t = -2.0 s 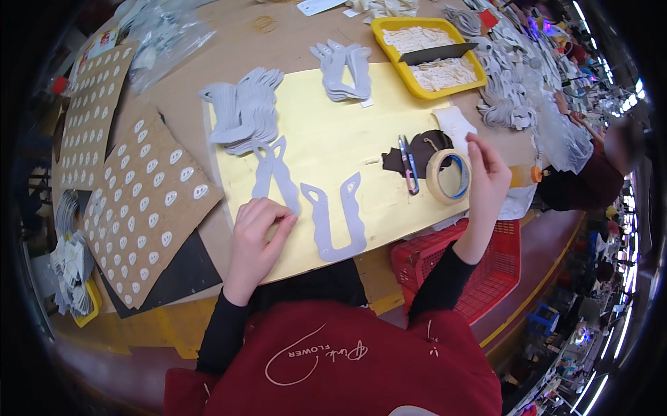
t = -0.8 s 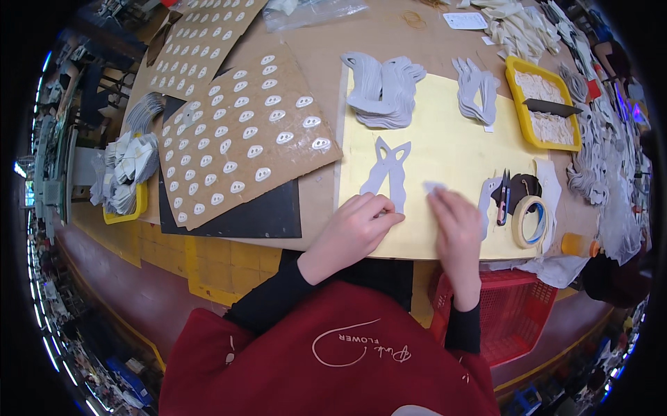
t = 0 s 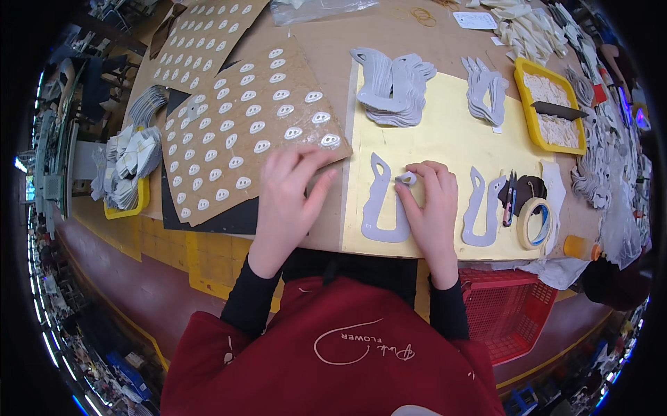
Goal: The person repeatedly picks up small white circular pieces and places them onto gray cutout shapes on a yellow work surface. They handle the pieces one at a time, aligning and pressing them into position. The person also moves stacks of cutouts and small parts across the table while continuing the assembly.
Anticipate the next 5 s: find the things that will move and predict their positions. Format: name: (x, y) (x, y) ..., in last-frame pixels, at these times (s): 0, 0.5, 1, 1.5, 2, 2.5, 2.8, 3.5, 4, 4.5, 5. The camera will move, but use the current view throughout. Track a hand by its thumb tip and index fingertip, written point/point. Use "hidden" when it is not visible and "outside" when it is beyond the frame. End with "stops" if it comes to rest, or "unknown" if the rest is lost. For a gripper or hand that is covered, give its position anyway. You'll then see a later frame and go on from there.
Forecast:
gray U-shaped cutout: (386, 208) (386, 209) (387, 209) (388, 209) (390, 208) (407, 236) (426, 238) (417, 229) stops
gray U-shaped cutout: (482, 210) (482, 210) (482, 210) (482, 210) (482, 210) (482, 210) (482, 210) (482, 210) (485, 206) (490, 195) (490, 195)
small white oval piece: (329, 139) (329, 139) (331, 142) (329, 141) (333, 128) (436, 184) (430, 188) (417, 182) (411, 184) (404, 186) (431, 197)
left hand: (333, 179)/(329, 156) (332, 165)/(320, 136) (333, 164)/(324, 147) (323, 145)/(322, 142) (327, 136)/(324, 134) (426, 189)/(424, 184) (422, 192)/(415, 187) (407, 188)/(402, 181) (406, 183)/(400, 168) (399, 190)/(400, 180) (415, 205)/(427, 203)

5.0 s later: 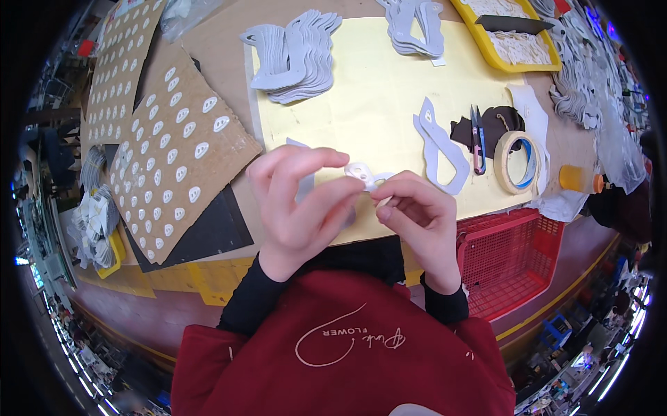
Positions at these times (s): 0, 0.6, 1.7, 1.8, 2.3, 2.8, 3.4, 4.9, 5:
small white oval piece: (359, 173) (369, 196) (358, 179) (359, 179) (368, 181) (372, 182) (365, 177) (360, 184) (361, 184)
small rolled wad of masking tape: (382, 203) (390, 203) (413, 173) (408, 171) (377, 188) (380, 183) (386, 187) (412, 176) (388, 187)
left hand: (346, 185)/(354, 182) (356, 204)/(370, 204) (354, 186)/(362, 162) (354, 186)/(363, 167) (362, 186)/(366, 169) (367, 189)/(369, 176) (361, 179)/(361, 166) (361, 188)/(349, 143) (360, 188)/(349, 143)
right hand: (379, 212)/(374, 195) (378, 211)/(374, 201) (415, 173)/(403, 157) (407, 180)/(401, 157) (380, 191)/(381, 176) (383, 191)/(381, 177) (390, 194)/(390, 179) (423, 179)/(417, 168) (397, 193)/(396, 179)

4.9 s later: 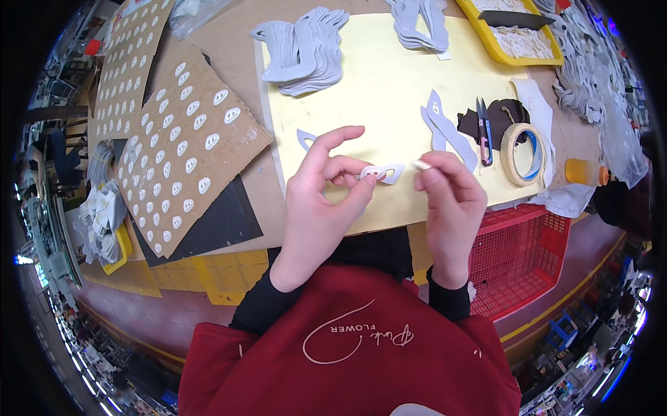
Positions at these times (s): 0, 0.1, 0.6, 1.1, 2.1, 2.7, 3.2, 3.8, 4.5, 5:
gray U-shaped cutout: (390, 173) (390, 173) (390, 173) (390, 173) (390, 173) (390, 173) (359, 182) (347, 179) (365, 178) (369, 219)
small white oval piece: (370, 174) (371, 174) (374, 176) (370, 173) (360, 158) (374, 165) (371, 143) (383, 142) (376, 143) (371, 143)
small rolled wad of masking tape: (421, 165) (398, 176) (402, 175) (407, 179) (480, 145) stops
left hand: (371, 178)/(359, 133) (370, 178)/(359, 133) (371, 180)/(364, 144) (370, 177)/(375, 149) (353, 156)/(358, 147) (368, 164)/(357, 140) (361, 181)/(359, 161) (353, 175)/(355, 169) (361, 174)/(366, 157) (361, 194)/(360, 169)
right hand: (431, 168)/(426, 158) (406, 182)/(405, 168) (411, 177)/(403, 165) (412, 177)/(407, 169) (487, 142)/(489, 128) (383, 173)/(383, 171) (384, 148)/(386, 141) (393, 155)/(395, 145) (381, 173)/(380, 162) (379, 197)/(370, 194)

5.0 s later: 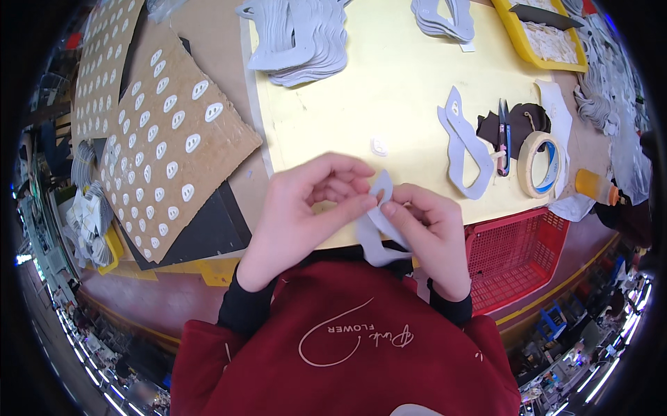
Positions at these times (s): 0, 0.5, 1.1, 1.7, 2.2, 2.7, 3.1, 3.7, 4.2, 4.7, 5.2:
gray U-shaped cutout: (373, 231) (396, 207) (399, 204) stops
left hand: (365, 204)/(365, 175) (363, 156)/(363, 146) (369, 155)/(365, 145) (368, 155)/(364, 147) (369, 154)/(369, 147) (369, 154)/(369, 146) (370, 154)/(370, 145) (364, 154)/(360, 129) (365, 153)/(358, 128) (362, 152)/(356, 126) (363, 152)/(354, 123)
right hand: (385, 206)/(374, 201) (393, 164)/(397, 154) (398, 160)/(399, 149) (394, 162)/(398, 143) (394, 158)/(397, 144) (393, 156)/(397, 145) (389, 158)/(395, 147) (387, 156)/(394, 149) stops

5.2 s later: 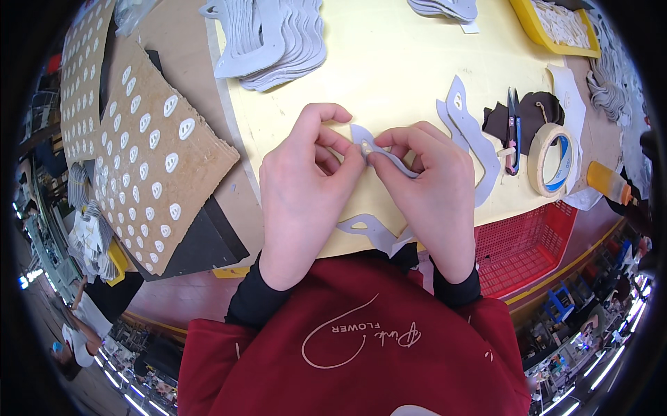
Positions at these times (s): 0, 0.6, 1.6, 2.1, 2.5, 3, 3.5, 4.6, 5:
gray U-shaped cutout: (396, 214) (395, 214) (395, 213) (394, 214) (396, 215) (410, 219) (413, 221) (409, 220) (405, 215)
small white oval piece: (366, 147) (366, 145) (367, 145) (368, 145) (369, 145) (369, 145) (370, 146) (371, 142) (375, 168)
left hand: (354, 154)/(342, 122) (350, 144)/(339, 117) (353, 139)/(339, 122) (356, 136)/(341, 124) (356, 137)/(344, 128) (349, 146)/(356, 134) (351, 149)/(348, 138) (355, 148)/(346, 133) (357, 167)/(363, 147)
right hand: (378, 156)/(385, 149) (378, 156)/(384, 150) (382, 157)/(384, 142) (381, 156)/(376, 142) (383, 156)/(377, 144) (391, 148)/(391, 132) (388, 144)/(390, 139) (383, 149)/(390, 148) (384, 186)/(391, 177)

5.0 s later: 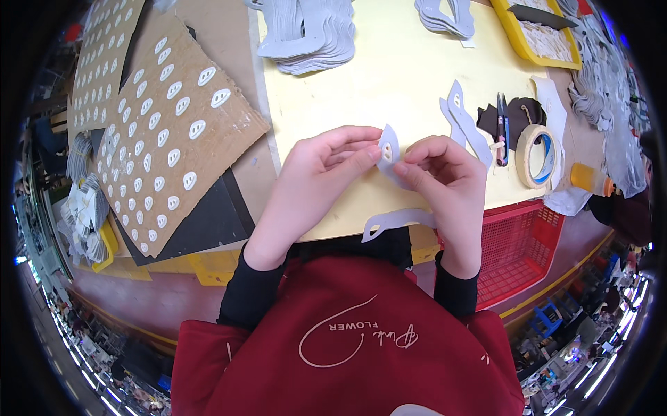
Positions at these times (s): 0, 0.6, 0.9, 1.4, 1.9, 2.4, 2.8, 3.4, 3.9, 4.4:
gray U-shaped cutout: (413, 193) (409, 211) (409, 219) (413, 221) (404, 221) (434, 200) (419, 211) (410, 210) (421, 210) (420, 210)
small white oval piece: (388, 152) (406, 192) (407, 204) (414, 209) (403, 215) (439, 183) (416, 202) (410, 200) (422, 204) (421, 206)
left hand: (372, 150)/(376, 136) (392, 194)/(396, 181) (393, 202)/(396, 201) (401, 205)/(399, 210) (384, 219)/(387, 225) (414, 177)/(420, 176) (404, 199)/(406, 196) (403, 205)/(400, 202) (404, 210)/(411, 210) (407, 209)/(404, 213)
right hand: (396, 165)/(402, 159) (410, 207)/(414, 203) (412, 218)/(418, 219) (414, 224)/(418, 223) (405, 228)/(411, 230) (436, 195)/(434, 191) (432, 204)/(424, 194) (415, 201)/(417, 206) (429, 191)/(430, 200) (429, 189)/(429, 205)

